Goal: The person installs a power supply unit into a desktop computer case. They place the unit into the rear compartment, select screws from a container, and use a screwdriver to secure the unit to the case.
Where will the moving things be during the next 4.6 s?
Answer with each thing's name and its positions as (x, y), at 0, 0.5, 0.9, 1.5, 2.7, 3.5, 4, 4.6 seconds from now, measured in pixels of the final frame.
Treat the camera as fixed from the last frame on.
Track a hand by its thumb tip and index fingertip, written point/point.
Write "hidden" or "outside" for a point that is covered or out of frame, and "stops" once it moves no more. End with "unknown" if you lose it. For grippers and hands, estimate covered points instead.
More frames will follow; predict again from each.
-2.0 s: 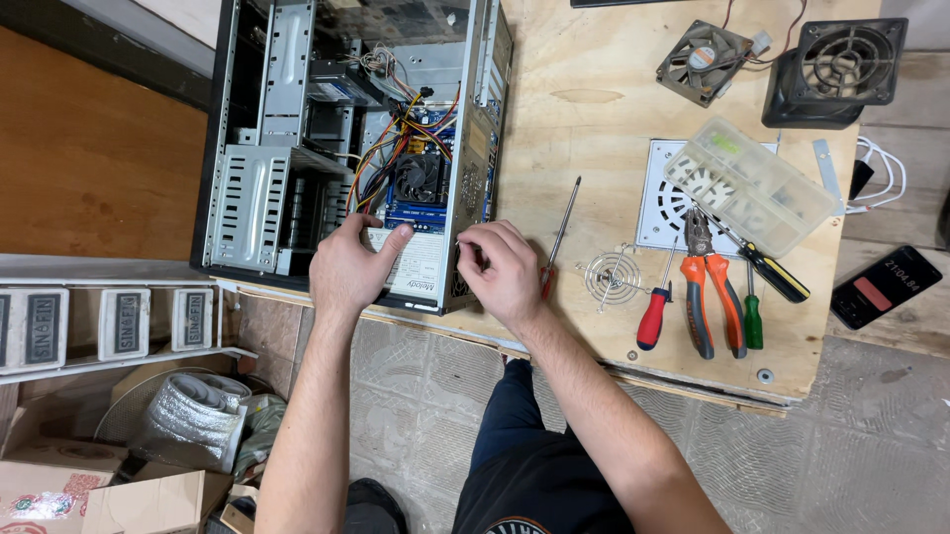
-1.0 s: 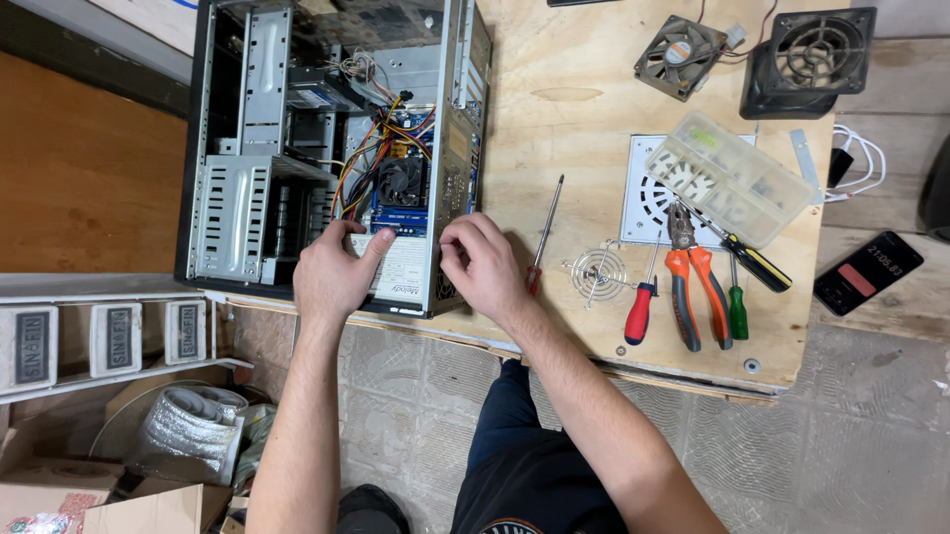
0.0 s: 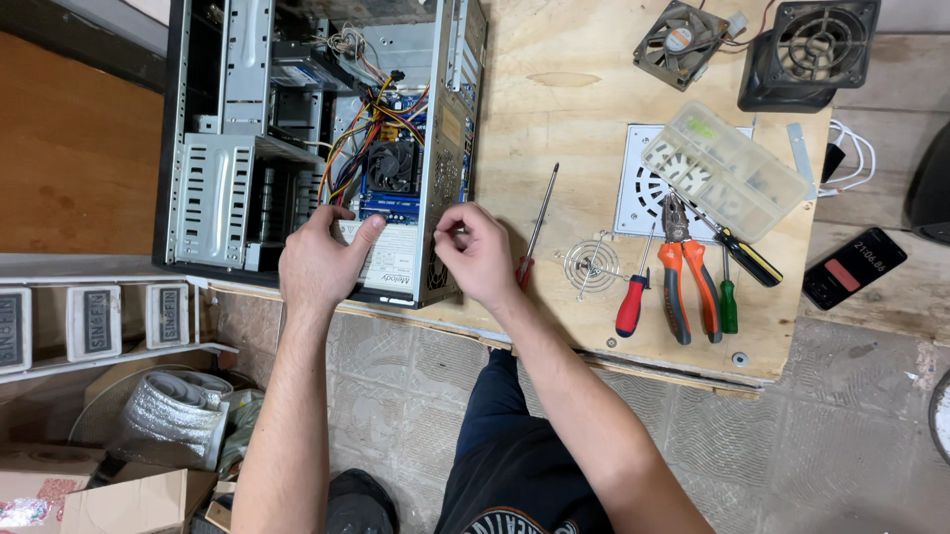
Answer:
small metal screw: hidden hidden (476, 211) (434, 225) (431, 228) (430, 227) hidden hidden
right hand: (440, 235)/(441, 228) (498, 225)/(497, 215) (479, 214)/(480, 213) (444, 230)/(436, 218) (435, 231)/(434, 225) (435, 229)/(437, 225) stops

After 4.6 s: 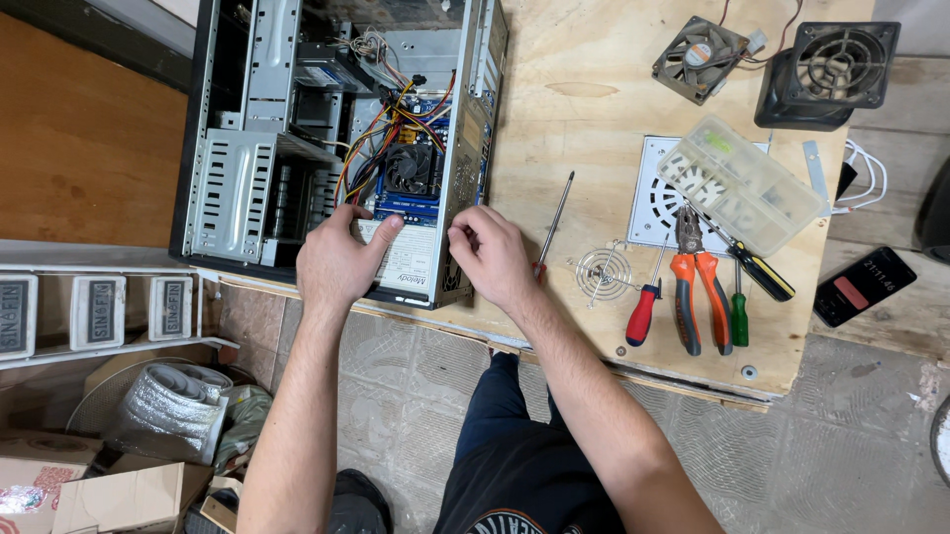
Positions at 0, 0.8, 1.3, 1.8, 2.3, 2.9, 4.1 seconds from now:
long screwdriver with translucent red handle: (548, 240) (548, 240) (548, 240) (549, 246) (551, 229) (568, 244) (561, 238)
right hand: (454, 228)/(456, 231) (458, 224)/(456, 232) (458, 222)/(461, 240) (513, 277)/(536, 259) (544, 280)/(548, 253) (617, 255)/(595, 244) (603, 250)/(603, 226)

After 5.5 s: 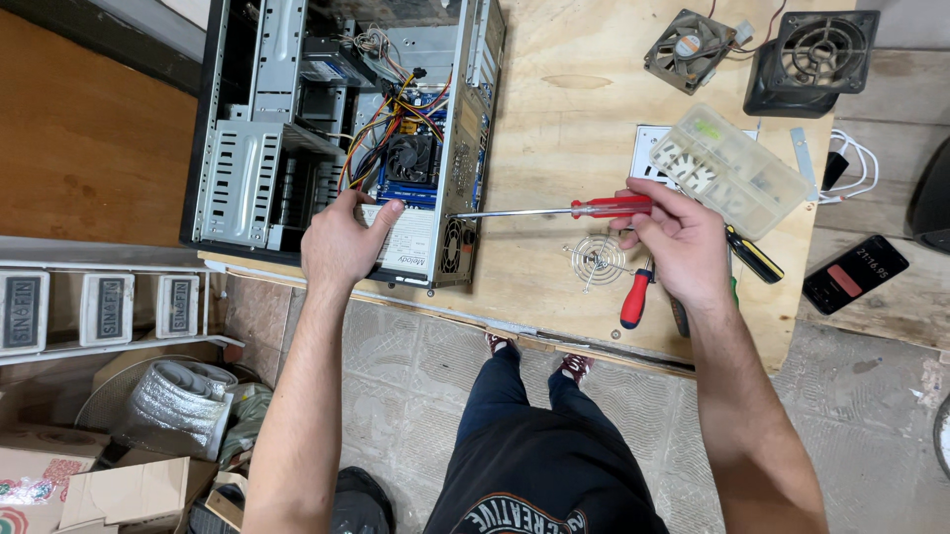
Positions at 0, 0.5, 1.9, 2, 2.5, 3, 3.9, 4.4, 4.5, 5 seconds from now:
right hand: (634, 222)/(631, 185) (642, 194)/(636, 221) (633, 226)/(637, 194) (637, 222)/(642, 194) (622, 232)/(624, 197) (638, 208)/(626, 213) (592, 229)/(583, 210) (585, 234)/(578, 220) (584, 235)/(580, 225) (579, 230)/(574, 221)

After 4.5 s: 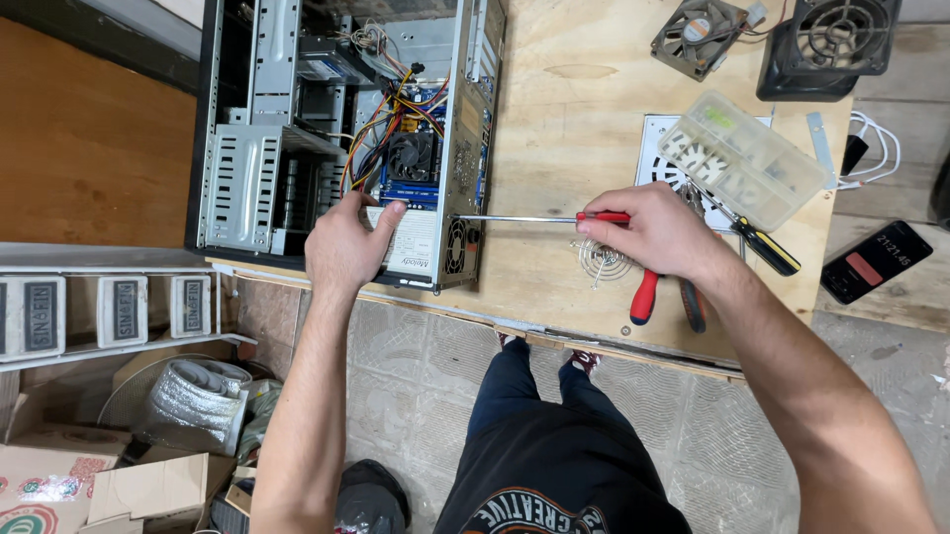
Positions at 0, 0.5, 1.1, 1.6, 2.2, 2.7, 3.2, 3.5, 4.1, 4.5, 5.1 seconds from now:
long screwdriver with translucent red handle: (557, 220) (555, 217) (580, 211) (582, 234) (602, 251) (713, 238) (733, 167) (743, 140) (739, 117) (756, 83) (758, 82)
clear plastic screw organizer box: (742, 162) (742, 162) (742, 162) (742, 162) (742, 162) (742, 162) (742, 162) (740, 150) (726, 149) stops
left hand: (401, 203)/(374, 211) (402, 203)/(374, 212) (400, 200)/(372, 210) (394, 198)/(364, 207) (490, 262)/(486, 249) (631, 210)/(627, 205) (668, 144)/(666, 142) (660, 145)/(660, 144) (683, 160)/(689, 158) (684, 156)/(691, 163) (688, 153)/(688, 157)
right hand: (588, 231)/(584, 221) (582, 227)/(577, 217) (603, 225)/(602, 216) (614, 256)/(609, 247) (623, 295)/(616, 287) (723, 291)/(707, 281) (750, 215)/(740, 209) (740, 197)/(740, 190) (733, 158)/(751, 151) (755, 137)/(770, 130) (756, 139)/(771, 134)

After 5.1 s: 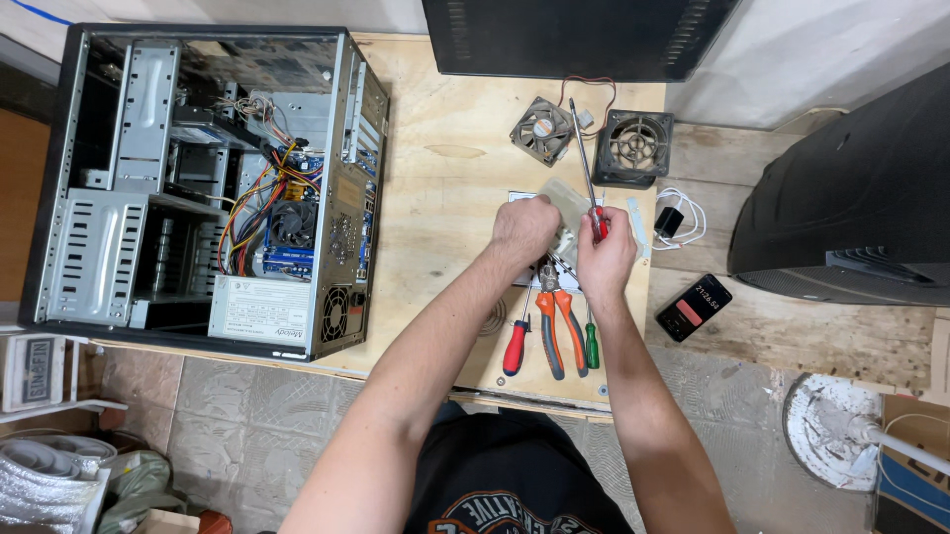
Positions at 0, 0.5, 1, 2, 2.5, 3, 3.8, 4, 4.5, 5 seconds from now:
long screwdriver with translucent red handle: (586, 174) (585, 175) (466, 246) (455, 342) (458, 338) (461, 334) (460, 330) (461, 331) (447, 305) (440, 299)
small metal screw: hidden hidden hidden (387, 318) (389, 311) (392, 310) (392, 307) (393, 309) (379, 292) (371, 289)
left hand: (541, 225)/(543, 228) (546, 226)/(544, 226) (436, 292)/(441, 291) (381, 319)/(386, 311) (387, 314)/(391, 305) (389, 313)/(393, 305) (386, 312)/(394, 303) (387, 313)/(394, 305) (379, 297)/(382, 287) (379, 300)/(373, 285)
right hand: (589, 218)/(600, 214) (586, 219)/(597, 213) (486, 299)/(486, 284) (476, 361)/(477, 345) (478, 358)/(478, 344) (486, 349)/(483, 337) (485, 344)/(481, 331) (484, 345)/(479, 332) (467, 314)/(465, 307) (456, 308)/(457, 301)

